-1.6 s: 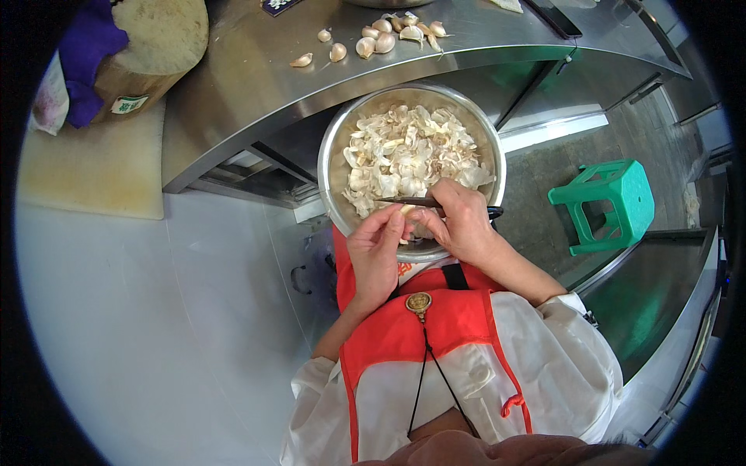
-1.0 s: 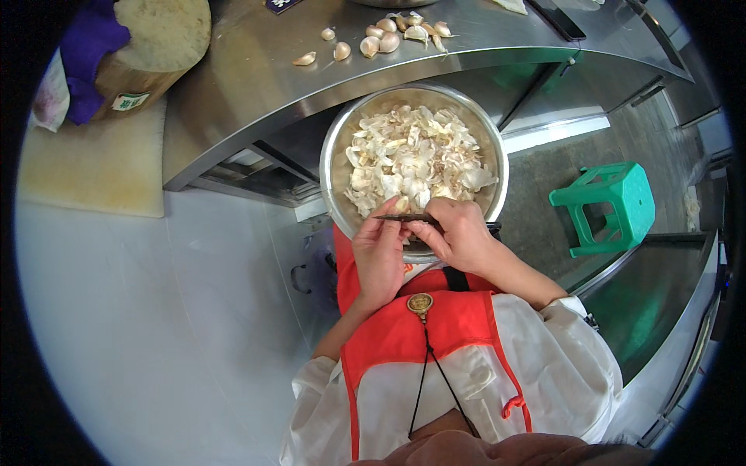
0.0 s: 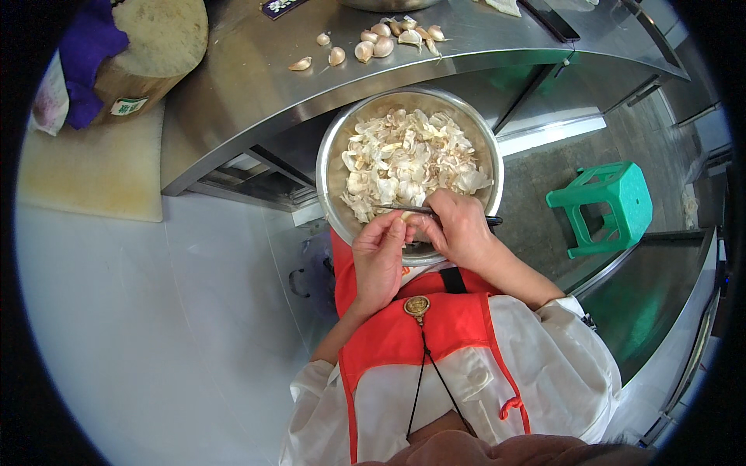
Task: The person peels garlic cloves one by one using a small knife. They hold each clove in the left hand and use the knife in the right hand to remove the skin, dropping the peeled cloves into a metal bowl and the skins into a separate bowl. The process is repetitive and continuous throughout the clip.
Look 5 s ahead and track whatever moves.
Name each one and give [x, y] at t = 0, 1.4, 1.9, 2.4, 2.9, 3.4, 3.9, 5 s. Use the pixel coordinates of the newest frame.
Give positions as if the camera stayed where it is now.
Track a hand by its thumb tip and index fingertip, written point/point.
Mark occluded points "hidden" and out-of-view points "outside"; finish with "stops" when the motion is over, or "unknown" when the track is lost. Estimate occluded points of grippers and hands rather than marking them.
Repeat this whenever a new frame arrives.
garlic clove: [406, 216] [392, 205] [400, 213] [404, 215] [400, 220] [400, 228] stops
left hand: [398, 223]/[404, 212] [377, 212]/[390, 198] [386, 216]/[401, 204] [397, 220]/[405, 210] stops
right hand: [414, 220]/[436, 214] [424, 212]/[434, 212] [411, 221]/[427, 215] [413, 218]/[424, 216] [413, 227]/[421, 224] [405, 249]/[428, 227] [405, 243]/[430, 224] [406, 243]/[432, 225]

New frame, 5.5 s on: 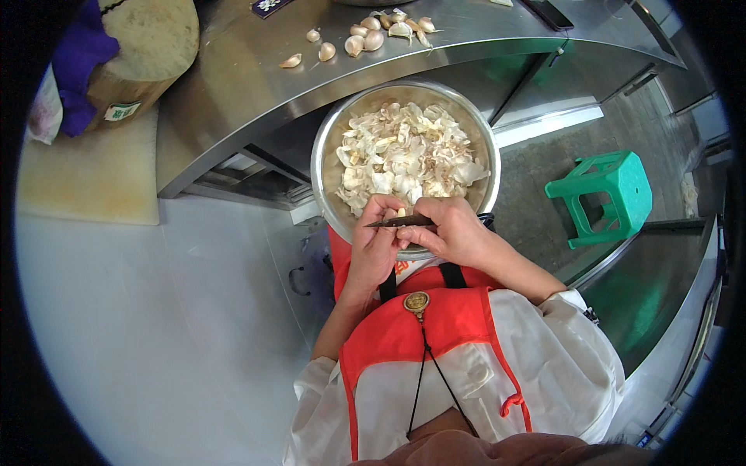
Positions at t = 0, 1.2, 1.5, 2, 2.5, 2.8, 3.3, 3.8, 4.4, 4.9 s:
small black-handled knife: [418, 220] [428, 210] [424, 217] [432, 208] [431, 206] [423, 216] [421, 228] [431, 211] [420, 218] [422, 219]
left hand: [395, 215]/[397, 206] [388, 207]/[393, 203] [395, 212]/[398, 214] [378, 206]/[390, 198] [381, 210]/[393, 197] [388, 217]/[398, 199] [391, 212]/[403, 202] [377, 210]/[388, 193] [388, 221]/[393, 203] [396, 223]/[399, 202]
right hand: [404, 236]/[425, 225] [412, 228]/[430, 222] [408, 238]/[430, 226] [418, 220]/[430, 219] [417, 219]/[427, 215] [408, 237]/[430, 224] [406, 243]/[424, 231] [417, 222]/[434, 224] [404, 238]/[429, 224] [406, 233]/[430, 222]

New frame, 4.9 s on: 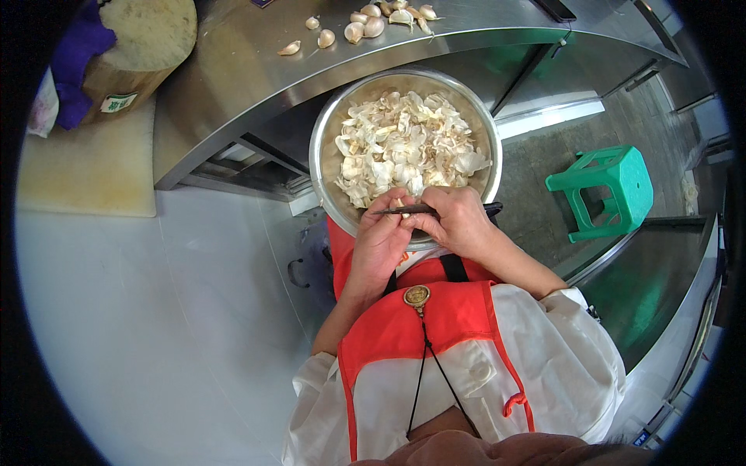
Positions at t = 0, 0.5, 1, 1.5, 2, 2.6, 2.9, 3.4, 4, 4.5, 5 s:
small black-handled knife: [423, 209] [430, 211] [423, 205] [427, 218] [428, 209] [430, 210] [426, 214] [425, 220] [434, 214] [427, 187] [429, 198]
garlic clove: [401, 209] [394, 201] [405, 212] [406, 207] [407, 219] [405, 221] [407, 224] [403, 215] [383, 200] [382, 198] [384, 210]
left hand: [396, 213]/[400, 190] [384, 199]/[390, 182] [396, 210]/[401, 189] [394, 202]/[401, 187] [394, 208]/[406, 195] [394, 204]/[403, 196] [397, 204]/[405, 197] [391, 201]/[406, 198] [371, 200]/[377, 185] [360, 192]/[380, 185] [366, 194]/[386, 197]
right hand: [407, 223]/[431, 212] [416, 226]/[435, 218] [409, 227]/[432, 210] [411, 235]/[426, 222] [411, 233]/[435, 215] [413, 238]/[440, 218] [409, 241]/[434, 217] [408, 239]/[431, 224] [413, 230]/[435, 223] [421, 194]/[438, 200] [413, 218]/[431, 205]

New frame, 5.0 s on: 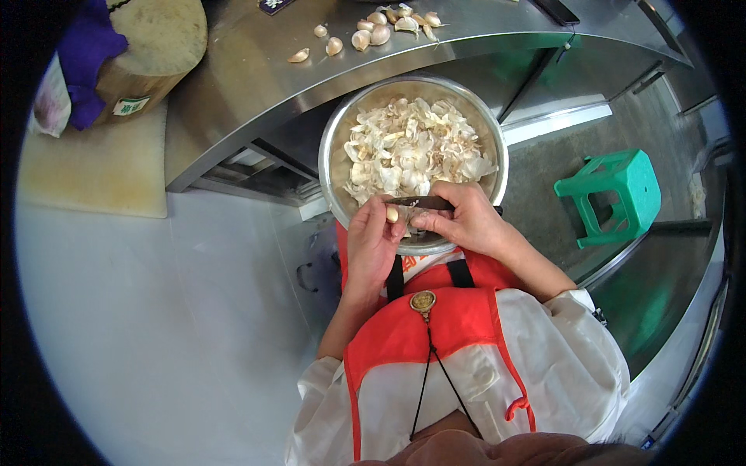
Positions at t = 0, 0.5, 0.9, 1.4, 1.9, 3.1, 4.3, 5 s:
small black-handled knife: [436, 203] [429, 214] [429, 215] [429, 219] [432, 214] [441, 206] [428, 215] [430, 215]
garlic clove: [392, 214] [407, 227] [406, 231] [407, 234] [408, 232] [402, 217] [406, 225] [409, 227]
left hand: [374, 199]/[393, 202] [397, 219]/[406, 209] [396, 218]/[402, 217] [401, 219]/[410, 217] [395, 212]/[408, 217] [388, 208]/[404, 203] [401, 212]/[408, 207] [400, 211]/[411, 211]
right hand: [419, 222]/[437, 210] [412, 242]/[430, 219] [412, 244]/[431, 221] [410, 251]/[430, 230] [411, 251]/[437, 226] [421, 217]/[440, 221] [408, 240]/[438, 226] [411, 244]/[441, 227]

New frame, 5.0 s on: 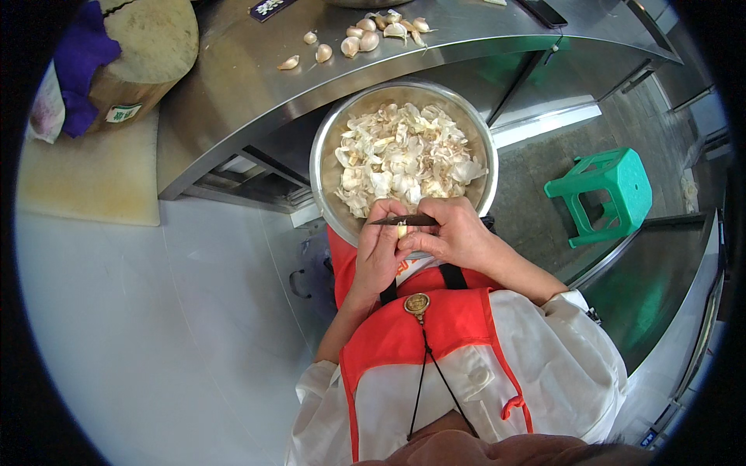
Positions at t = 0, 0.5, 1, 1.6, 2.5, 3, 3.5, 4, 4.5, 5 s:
small black-handled knife: [421, 219] [421, 219] [422, 222] [422, 219] [424, 233] [428, 208] [425, 218] [423, 221] [423, 222] [426, 238]
garlic clove: [401, 231] [401, 230] [402, 224] [402, 218] [396, 216] [394, 219] [404, 229] [402, 233] [402, 233] [392, 223]
left hand: [391, 216]/[402, 215] [393, 213]/[401, 214] [394, 209]/[402, 213] [393, 205]/[401, 210] [380, 203]/[394, 208] [381, 210]/[398, 214] [394, 219]/[403, 210] [393, 225]/[400, 219] [391, 226]/[397, 220] [382, 215]/[391, 213]
right hand: [403, 248]/[432, 230] [403, 244]/[433, 228] [404, 242]/[430, 227] [404, 237]/[432, 225] [406, 248]/[419, 238] [416, 219]/[430, 217] [407, 242]/[428, 231] [407, 245]/[432, 228] [406, 245]/[432, 230] [410, 252]/[433, 246]

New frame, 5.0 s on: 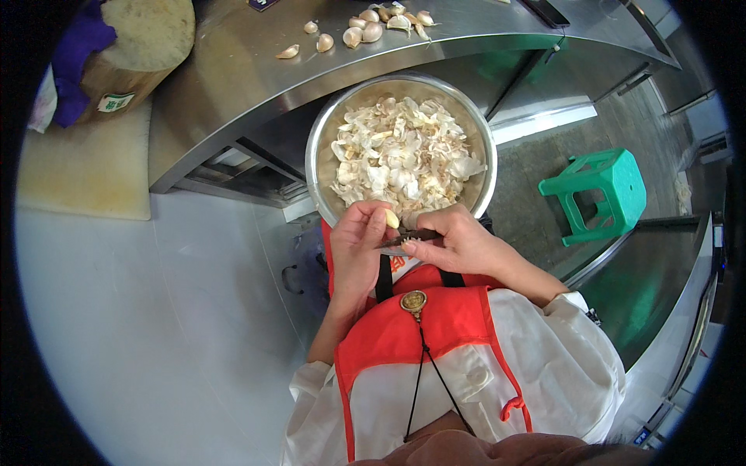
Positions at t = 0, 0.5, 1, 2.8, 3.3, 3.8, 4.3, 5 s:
small black-handled knife: [425, 234] [428, 195] [425, 197] [422, 212] [421, 212] [421, 213] [418, 222] [418, 227]
garlic clove: [390, 218] [386, 213] [394, 208] [399, 225] [397, 224] [401, 226] [401, 238] [401, 240]
left hand: [381, 210]/[389, 207] [373, 207]/[382, 199] [386, 208]/[389, 198] [390, 217]/[396, 205] [386, 215]/[394, 204] [390, 216]/[400, 207] [393, 230]/[399, 219] [393, 233]/[398, 223]
right hand: [409, 248]/[432, 242] [422, 207]/[428, 208] [409, 210]/[410, 214] [409, 219]/[420, 221] [408, 216]/[422, 221] [408, 218]/[422, 221] [404, 254]/[422, 230] [405, 254]/[423, 232]

